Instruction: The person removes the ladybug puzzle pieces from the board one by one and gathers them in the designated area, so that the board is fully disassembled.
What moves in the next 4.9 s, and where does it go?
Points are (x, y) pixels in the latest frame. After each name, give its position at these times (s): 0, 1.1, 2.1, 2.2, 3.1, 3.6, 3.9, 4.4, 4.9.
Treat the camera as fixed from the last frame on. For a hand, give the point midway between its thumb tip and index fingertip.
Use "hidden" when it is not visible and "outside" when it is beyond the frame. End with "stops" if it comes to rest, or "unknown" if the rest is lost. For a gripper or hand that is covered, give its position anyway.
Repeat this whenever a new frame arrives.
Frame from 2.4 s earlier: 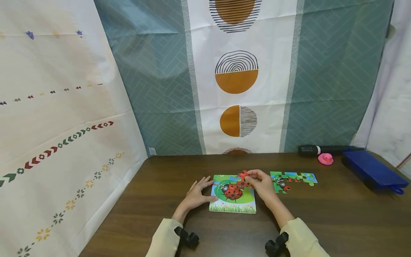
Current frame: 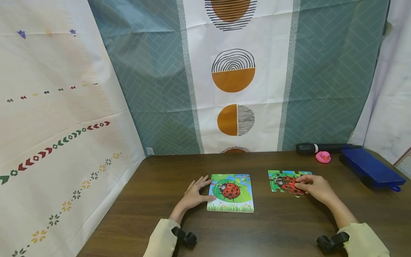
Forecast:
right hand: (294, 185) (295, 184) (269, 182) (258, 184) (235, 192) (235, 191) stops

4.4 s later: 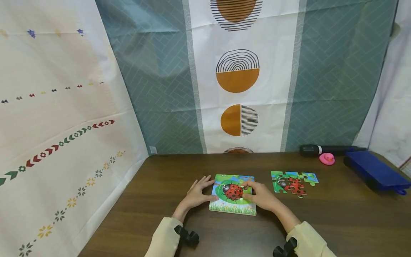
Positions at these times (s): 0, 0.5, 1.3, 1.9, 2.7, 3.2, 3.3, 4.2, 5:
green and red edge puzzle piece: (247, 190) (247, 189) (309, 177) (315, 188) (316, 189) stops
right hand: (239, 193) (241, 190) (304, 175) (313, 185) (314, 186) (253, 184) (239, 188) (221, 200) (222, 198)

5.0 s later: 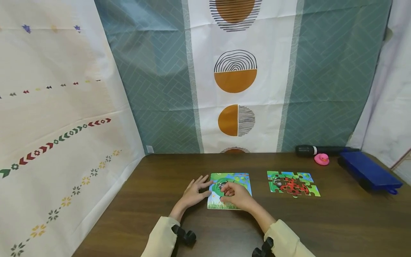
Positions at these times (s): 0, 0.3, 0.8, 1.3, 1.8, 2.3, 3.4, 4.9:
pale grassy corner puzzle piece: (215, 202) (217, 197) (227, 192) (269, 191) (279, 197) (279, 200) stops
right hand: (219, 197) (220, 195) (229, 186) (270, 186) (280, 194) (279, 196) (275, 195) (230, 196)

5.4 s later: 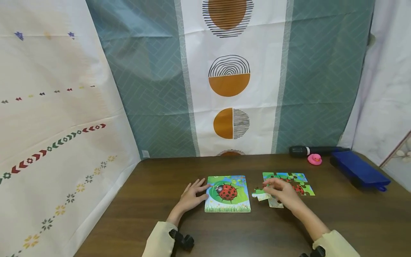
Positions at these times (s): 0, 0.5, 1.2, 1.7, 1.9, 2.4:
grassy edge puzzle piece: (262, 194) (293, 202) stops
right hand: (262, 187) (293, 196) (295, 199) (295, 200) (294, 200) (284, 192)

